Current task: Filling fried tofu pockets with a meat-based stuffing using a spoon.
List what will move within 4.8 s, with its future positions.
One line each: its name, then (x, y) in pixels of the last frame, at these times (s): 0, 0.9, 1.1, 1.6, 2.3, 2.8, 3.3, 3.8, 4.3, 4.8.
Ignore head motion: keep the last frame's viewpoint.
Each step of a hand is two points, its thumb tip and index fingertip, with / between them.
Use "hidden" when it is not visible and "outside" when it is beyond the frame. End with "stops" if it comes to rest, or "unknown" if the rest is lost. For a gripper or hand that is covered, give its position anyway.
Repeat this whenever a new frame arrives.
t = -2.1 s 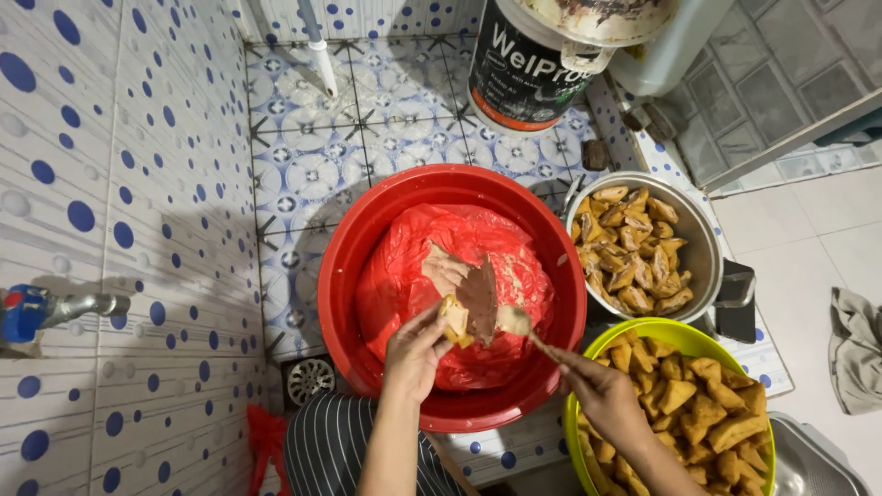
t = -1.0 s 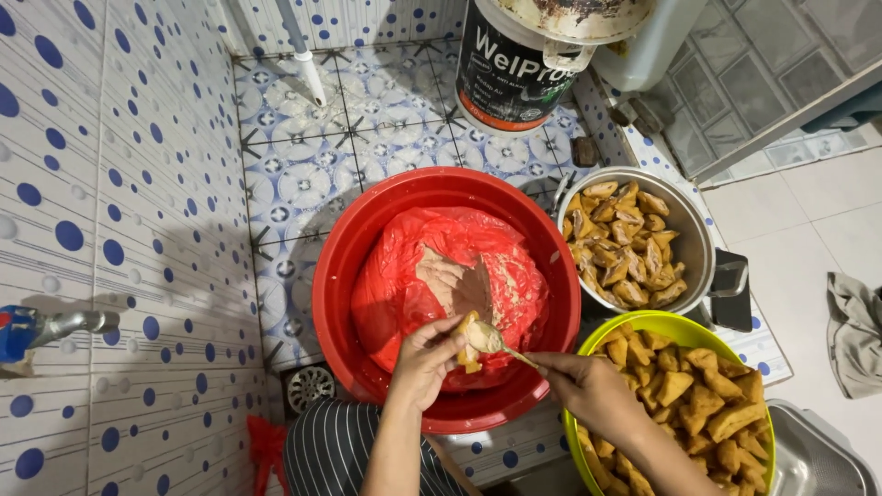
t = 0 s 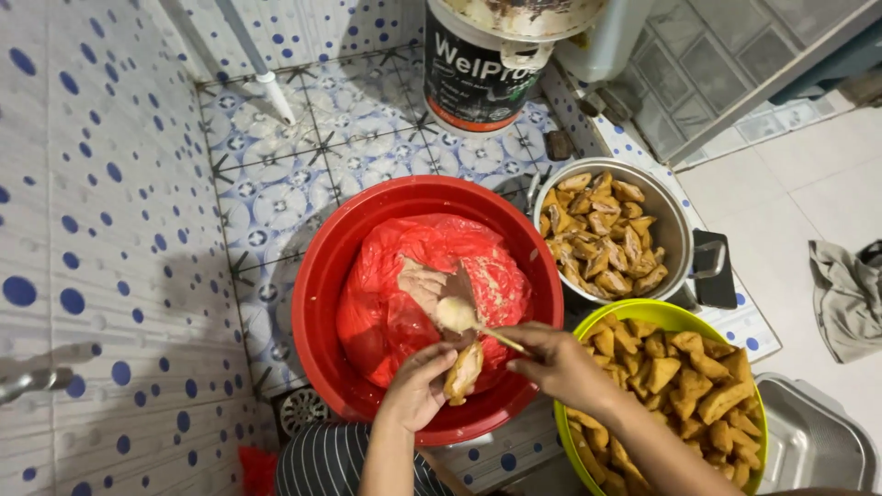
metal spoon: (478, 327) (560, 272) (660, 213) (677, 232) (694, 355) (676, 353) (493, 380) (490, 332) (482, 323) (483, 327)
fried tofu pocket: (464, 372) (563, 301) (655, 241) hidden hidden hidden hidden hidden hidden hidden
fried tofu pocket: hidden hidden hidden hidden hidden (680, 400) (519, 421) (480, 356) stops
left hand: (456, 356)/(463, 352) (430, 339)/(436, 329) (428, 336)/(431, 327) (431, 334)/(431, 327) (450, 356)/(451, 343) (479, 369)/(478, 355) (516, 426)/(517, 399) (479, 365)/(465, 337) (468, 363)/(479, 351) (486, 368)/(483, 348)
right hand: (509, 368)/(485, 328) (591, 309)/(583, 302) (663, 241)/(667, 246) (679, 259)/(676, 266) (742, 395)/(720, 371) (712, 399)/(700, 388) (537, 407)/(529, 408) (485, 378)/(487, 359) (493, 368)/(487, 361) (492, 369)/(487, 359)

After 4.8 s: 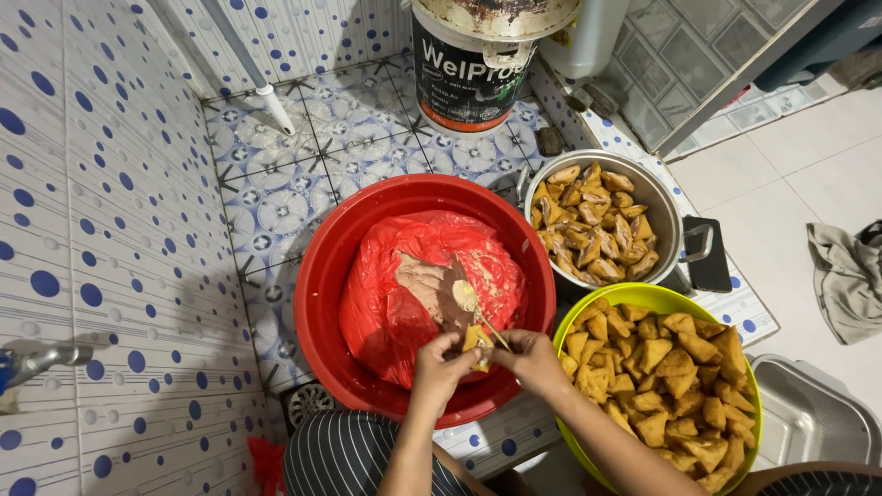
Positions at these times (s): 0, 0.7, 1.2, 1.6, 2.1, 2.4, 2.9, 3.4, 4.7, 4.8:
metal spoon: (478, 314) (471, 310) (473, 309) (467, 297) (426, 269) (428, 270) (432, 280) (468, 302) (473, 338) (480, 338)
fried tofu pocket: (477, 346) (470, 339) (469, 346) (443, 329) (413, 317) (410, 317) (409, 317) (411, 316) (431, 329) (431, 330)
left hand: (482, 353)/(479, 334) (462, 338)/(468, 334) (463, 349)/(468, 339) (439, 338)/(437, 322) (408, 326)/(406, 309) (405, 324)/(402, 310) (404, 325)/(400, 311) (406, 323)/(399, 311) (420, 339)/(423, 333) (419, 339)/(425, 332)
right hand: (488, 354)/(483, 345) (479, 351)/(473, 340) (483, 348)/(479, 338) (506, 316)/(471, 295) (468, 299)/(438, 271) (463, 298)/(439, 273) (473, 312)/(474, 310) (501, 313)/(487, 309) (532, 366)/(492, 338) (541, 371)/(499, 337)

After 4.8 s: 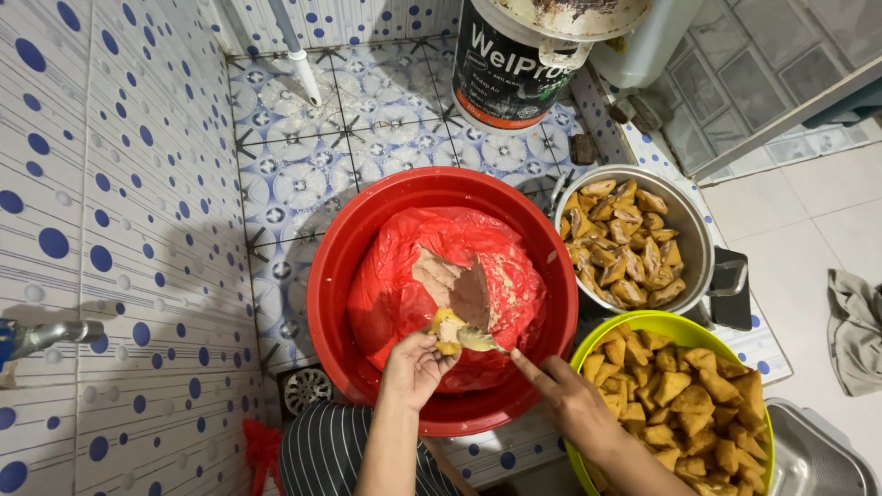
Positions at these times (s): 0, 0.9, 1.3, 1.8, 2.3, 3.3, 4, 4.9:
metal spoon: (496, 347) (498, 354) (516, 372) (500, 346) (501, 359) (520, 353) (506, 329) (556, 309)
fried tofu pocket: (446, 332) (468, 332) (461, 330) (464, 328) (458, 334) (484, 360) (494, 371) (564, 341)
left hand: (433, 340)/(439, 333) (462, 347)/(454, 316) (457, 342)/(451, 317) (455, 335)/(460, 329) (445, 337)/(450, 330) (479, 360)/(486, 345) (484, 354)/(491, 351) (459, 332)/(466, 325)
right hand: (555, 390)/(518, 350) (529, 374)/(510, 359) (549, 390)/(531, 382) (541, 387)/(524, 357) (549, 408)/(523, 370) (589, 379)/(547, 351) (527, 382)/(513, 333) (578, 355)/(572, 334)

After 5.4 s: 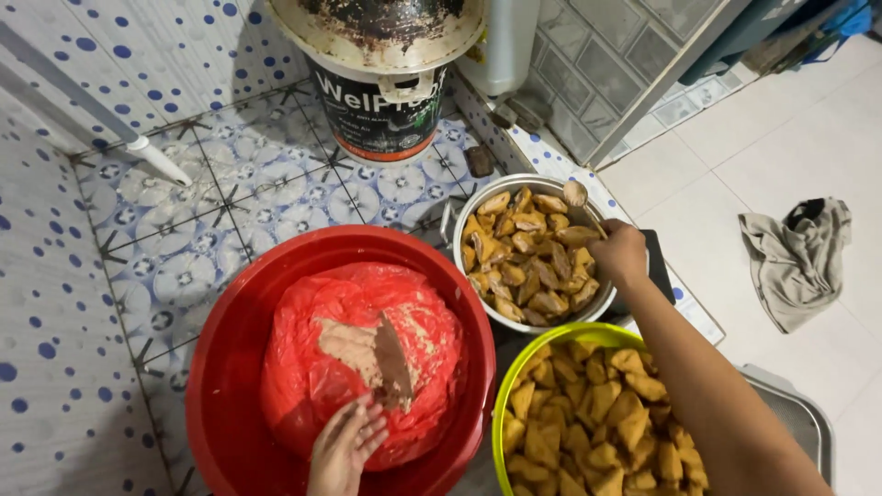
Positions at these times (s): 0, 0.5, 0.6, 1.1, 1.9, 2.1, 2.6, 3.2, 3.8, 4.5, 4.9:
metal spoon: (586, 208) (585, 220) (592, 234) (610, 345) (462, 418) (421, 430) (415, 413) (413, 401) (410, 400) (411, 392) (399, 384)
fried tofu pocket: hidden hidden hidden hidden (481, 492) (444, 495) (421, 454) (416, 443) (413, 427) (409, 441) (388, 424)
left hand: (359, 406)/(367, 396) (361, 401)/(367, 396) (361, 404)/(368, 395) (356, 407)/(361, 394) (431, 468)/(441, 438) outside/(449, 458) (429, 461)/(420, 441) (403, 446)/(422, 432) (405, 437)/(407, 408) (399, 446)/(401, 427) (382, 429)/(380, 404)
right hand: (592, 242)/(597, 231) (597, 252)/(599, 236) (594, 264)/(606, 255) (637, 379)/(628, 356) (489, 470)/(475, 456) (445, 482)/(431, 462) (422, 480)/(425, 442) (433, 452)/(425, 440) (429, 449)/(422, 431) (425, 441)/(419, 421) (427, 404)/(415, 390)

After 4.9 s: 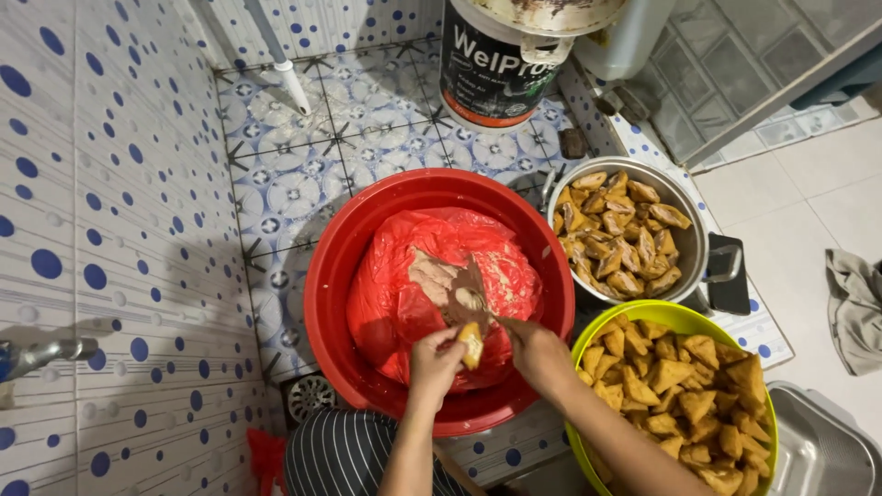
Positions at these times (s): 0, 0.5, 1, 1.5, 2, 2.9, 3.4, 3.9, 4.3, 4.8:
metal spoon: (487, 311) (452, 267) (446, 274) (461, 294) (479, 317) (473, 330) (470, 334) (495, 343) (497, 343) (489, 346)
fried tofu pocket: (470, 344) (436, 325) (431, 323) (430, 321) (428, 320) (445, 323) (440, 323) (426, 322) (443, 316) (458, 330)
left hand: (466, 346)/(464, 327) (426, 324)/(427, 312) (422, 322)/(424, 308) (422, 322)/(423, 309) (420, 321)/(422, 308) (434, 324)/(437, 323) (423, 324)/(428, 321) (411, 323)/(416, 311) (438, 323)/(431, 305) (449, 331)/(445, 312)
right hand: (511, 333)/(499, 321) (480, 286)/(459, 265) (461, 331)/(476, 295) (486, 330)/(476, 316) (510, 307)/(489, 317) (499, 366)/(490, 336) (518, 371)/(491, 340) (559, 388)/(517, 349) (534, 371)/(515, 356) (524, 370)/(501, 353)

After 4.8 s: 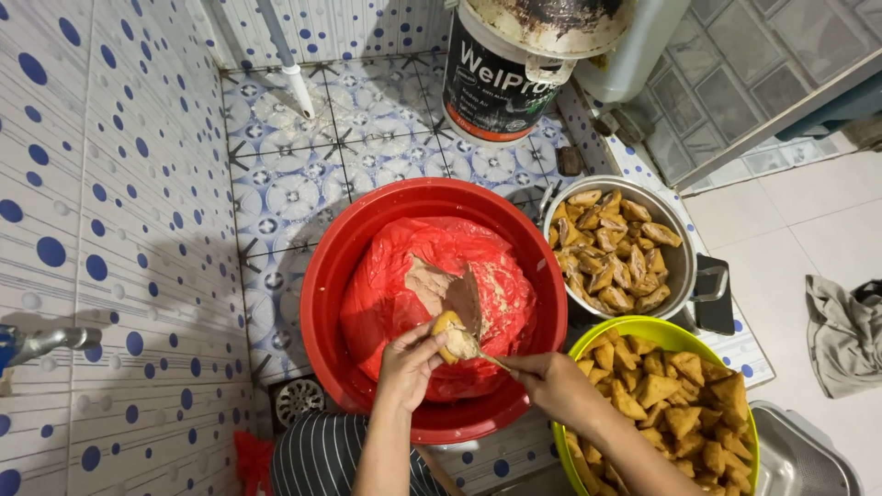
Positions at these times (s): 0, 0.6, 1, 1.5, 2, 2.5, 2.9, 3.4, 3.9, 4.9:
metal spoon: (482, 354) (492, 354) (501, 326) (482, 342) (478, 357) (503, 346) (494, 348) (505, 341) (516, 351) (498, 344)
fried tofu pocket: (452, 338) (462, 343) (462, 345) (461, 340) (443, 338) (439, 326) (463, 344) (462, 344) (456, 342) (473, 383)
left hand: (443, 338)/(440, 318) (452, 345)/(454, 330) (456, 347)/(456, 336) (447, 336)/(455, 333) (426, 333)/(438, 328) (428, 326)/(428, 316) (454, 344)/(454, 338) (455, 342)/(454, 335) (446, 339)/(445, 329) (466, 362)/(479, 367)
right hand: (516, 379)/(494, 361) (526, 379)/(509, 361) (543, 359)/(518, 339) (519, 390)/(507, 358) (531, 406)/(501, 370) (541, 382)/(526, 354) (536, 371)/(516, 348) (547, 369)/(523, 348) (551, 377)/(530, 356) (519, 386)/(508, 361)

